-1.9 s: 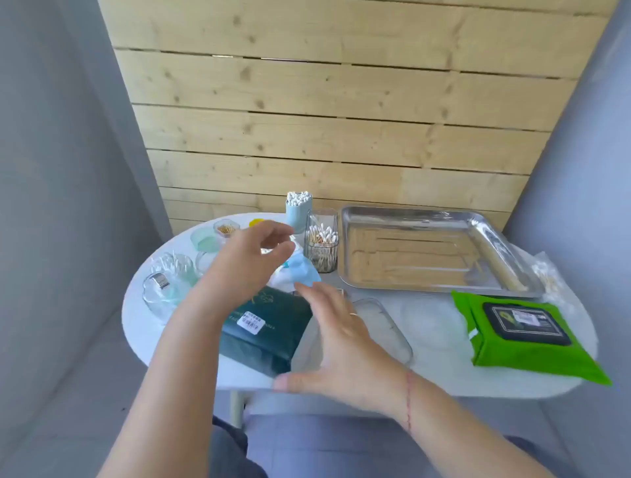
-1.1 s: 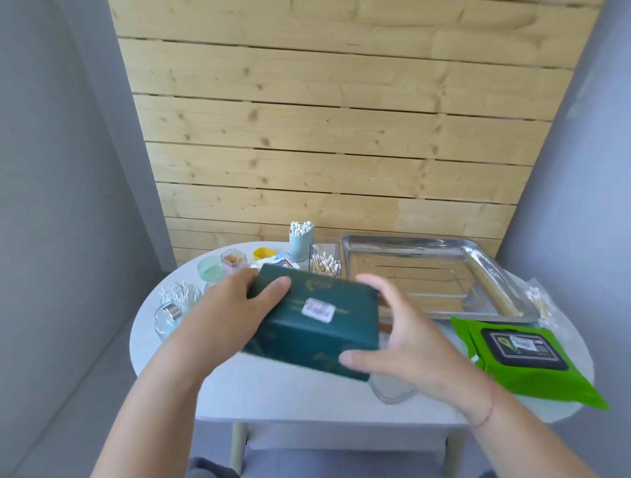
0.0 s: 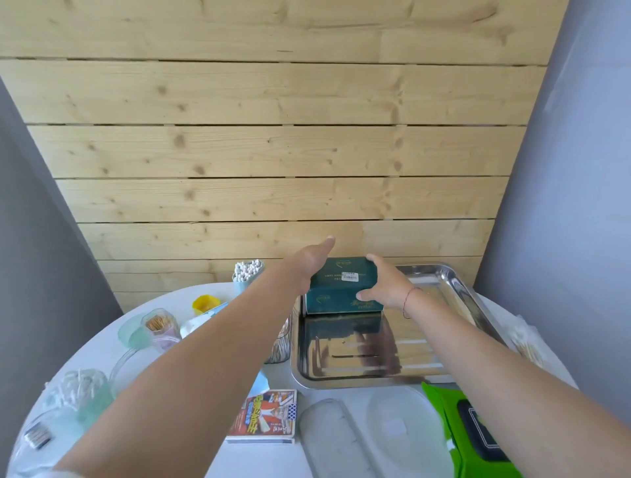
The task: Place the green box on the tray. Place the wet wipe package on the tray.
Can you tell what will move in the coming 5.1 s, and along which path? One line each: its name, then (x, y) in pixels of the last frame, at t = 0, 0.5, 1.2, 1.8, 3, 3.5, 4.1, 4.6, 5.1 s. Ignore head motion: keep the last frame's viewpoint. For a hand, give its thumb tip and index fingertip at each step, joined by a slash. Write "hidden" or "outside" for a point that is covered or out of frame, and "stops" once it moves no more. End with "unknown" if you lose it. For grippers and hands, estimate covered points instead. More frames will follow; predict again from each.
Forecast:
white and blue wet wipe package: (222, 330) (222, 330) (195, 357) (200, 351) (249, 388) (370, 319) (354, 325) (348, 328) (357, 351)
bright green package with black lid: (475, 436) (475, 436) (475, 436) (475, 436) (475, 436) (475, 436) (475, 436) (475, 436) (518, 455)
left hand: (336, 234)/(335, 262) (207, 316)/(220, 303) (172, 397)/(182, 375) (182, 400)/(178, 386) (197, 350)/(235, 347) (337, 306)/(340, 309) (350, 336)/(332, 324) (359, 359)/(329, 315) outside/(495, 466)
right hand: (355, 295)/(366, 256) (264, 322)/(278, 298) (194, 396)/(229, 336) (195, 388)/(238, 340) (291, 396)/(294, 332) (393, 294)/(388, 299) (367, 304)/(376, 317) (377, 299)/(395, 308) (543, 438)/(553, 436)

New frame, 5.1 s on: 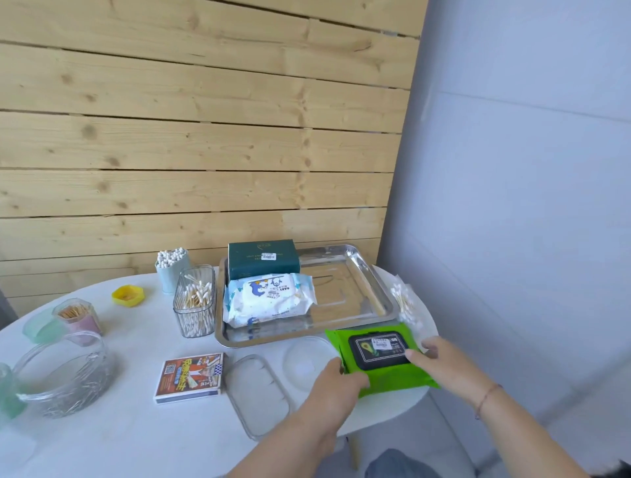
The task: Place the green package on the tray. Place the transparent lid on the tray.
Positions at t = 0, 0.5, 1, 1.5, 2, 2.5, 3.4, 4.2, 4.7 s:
bright green package with black lid: (382, 358) (384, 365) (277, 270) (267, 277) stops
oblong transparent lid: (259, 396) (259, 396) (259, 396) (259, 396) (259, 396) (259, 396) (254, 380) (192, 318) (188, 291)
transparent box of cotton swabs: (195, 304) (195, 304) (195, 304) (195, 304) (195, 304) (195, 304) (195, 304) (195, 304) (186, 317)
left hand: (365, 381)/(368, 370) (380, 390)/(379, 364) (266, 287)/(261, 258) (255, 280)/(237, 266) (256, 283)/(261, 253) (208, 321)/(224, 301) (175, 396)/(190, 381) (200, 321)/(199, 323) (150, 310)/(160, 306)
right hand: (404, 351)/(412, 351) (406, 358)/(401, 347) (308, 266)/(305, 252) (287, 267)/(295, 269) (282, 264)/(276, 250) (274, 296)/(279, 286) (260, 386)/(250, 396) (172, 351)/(207, 286) (169, 290)/(195, 262)

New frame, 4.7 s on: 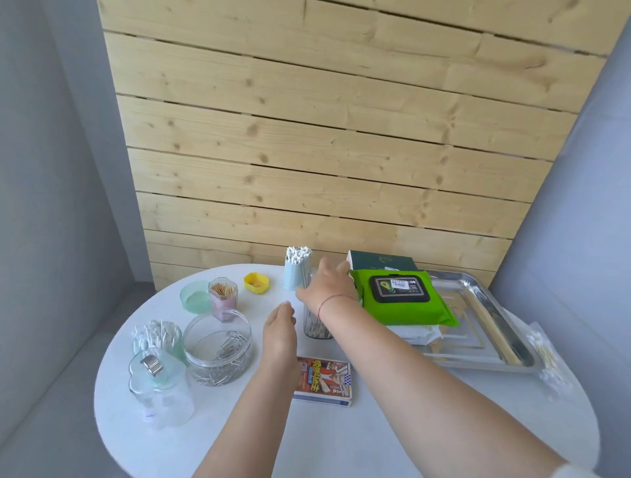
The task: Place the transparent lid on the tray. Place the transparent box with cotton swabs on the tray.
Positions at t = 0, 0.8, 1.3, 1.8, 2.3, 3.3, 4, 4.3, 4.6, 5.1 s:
oblong transparent lid: (332, 294) (322, 259) (411, 298) (411, 297) (408, 296) (411, 294) (408, 296) (406, 297) (391, 303) (374, 286)
transparent box of cotton swabs: (317, 317) (317, 289) (393, 336) (390, 330) (388, 330) (389, 329) (388, 329) (393, 334) (390, 345) (378, 328)
left hand: (289, 304)/(292, 300) (298, 298)/(303, 301) (373, 318)/(393, 318) (377, 316)/(389, 309) (371, 315)/(385, 312) (375, 312)/(388, 308) (378, 316)/(387, 310) (380, 320)/(342, 276) (389, 329)/(372, 277) (369, 316)/(362, 287)
right hand: (303, 287)/(325, 265) (311, 282)/(330, 243) (405, 330)/(400, 274) (423, 317)/(408, 278) (408, 314)/(403, 279) (420, 305)/(409, 273) (405, 311)/(397, 276) (399, 319)/(395, 284) (396, 333)/(402, 290) (386, 372)/(401, 283)

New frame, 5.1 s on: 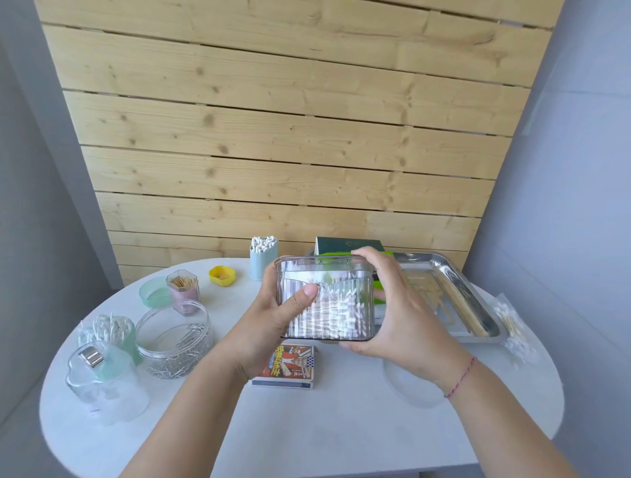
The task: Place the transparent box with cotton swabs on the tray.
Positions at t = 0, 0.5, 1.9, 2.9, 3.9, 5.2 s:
oblong transparent lid: (325, 262) (334, 271) (340, 278) (331, 269) (473, 219) (411, 247)
transparent box of cotton swabs: (325, 302) (333, 311) (335, 316) (332, 307) (462, 244) (413, 266)
left hand: (317, 291)/(313, 264) (326, 299)/(319, 255) (334, 311)/(320, 252) (309, 272)/(318, 269) (424, 233)/(410, 208) (359, 250)/(379, 239)
right hand: (335, 345)/(345, 254) (361, 281)/(346, 268) (364, 308)/(350, 288) (345, 347)/(354, 262) (461, 252)/(480, 212) (458, 248)/(472, 223)

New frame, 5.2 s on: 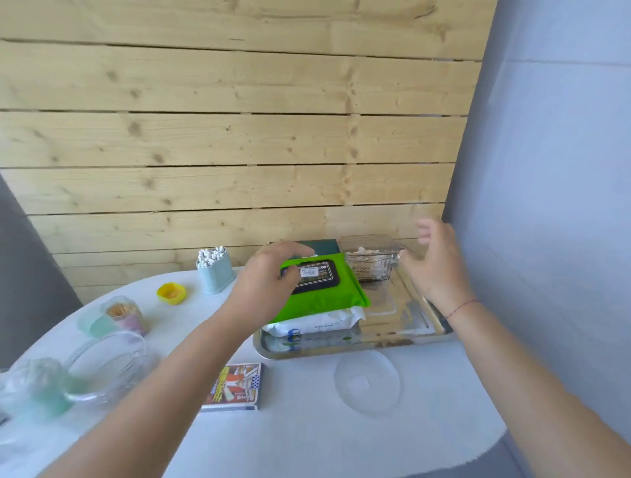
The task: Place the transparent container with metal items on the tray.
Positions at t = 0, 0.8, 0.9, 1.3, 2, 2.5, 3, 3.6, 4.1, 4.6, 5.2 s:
round transparent container of metal items: (108, 370) (95, 377) (106, 374) (221, 381) (315, 419) (298, 419) (264, 425) (249, 439) (235, 435) (224, 474) (326, 381)
round transparent lid: (368, 381) (357, 384) (360, 386) (363, 399) (323, 385) (317, 383) (271, 399) (253, 401) (237, 401) (236, 430) (351, 325)
left hand: (291, 265)/(313, 251) (132, 388)/(124, 364) (125, 392)/(135, 370) (236, 408)/(251, 391) (344, 448)/(275, 346) (345, 447)/(312, 355) (252, 347)/(322, 368) (252, 351)/(311, 370) (240, 352)/(290, 357) (256, 356)/(315, 387) (287, 359)/(316, 357)
right hand: (402, 250)/(416, 221) (330, 413)/(375, 361) (336, 415)/(379, 354) (333, 437)/(361, 342) (321, 428)/(300, 343) (312, 425)/(296, 348) (276, 449)/(242, 343) (234, 415)/(231, 344) (224, 400)/(234, 329) (238, 419)/(231, 349) (340, 305)/(364, 270)

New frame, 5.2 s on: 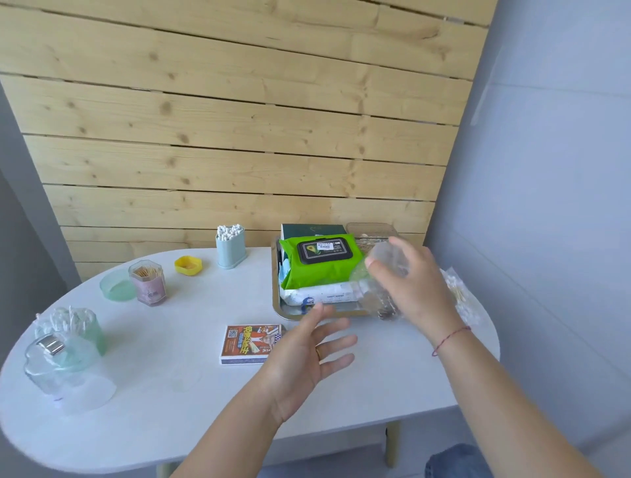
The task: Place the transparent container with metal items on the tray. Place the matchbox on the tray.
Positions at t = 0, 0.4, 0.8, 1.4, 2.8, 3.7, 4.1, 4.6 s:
round transparent container of metal items: (383, 286) (391, 266) (394, 272) stops
round transparent lid: (388, 261) (391, 247) (393, 258) stops
red printed matchbox: (250, 343) (250, 343) (250, 343) (250, 343) (315, 306) (314, 301) stops
left hand: (322, 303)/(342, 307) (326, 308)/(337, 309) (322, 301)/(333, 301) (258, 336)/(243, 296) (309, 329)/(286, 285) (302, 323)/(284, 281) (309, 325)/(286, 281) (290, 316)/(272, 282)
right hand: (368, 258)/(385, 235) (375, 248)/(395, 239) (393, 255)/(405, 257) (355, 260)/(351, 250) (331, 290)/(335, 294) (329, 294)/(335, 292) (329, 282)/(342, 306) (335, 293)/(347, 306)

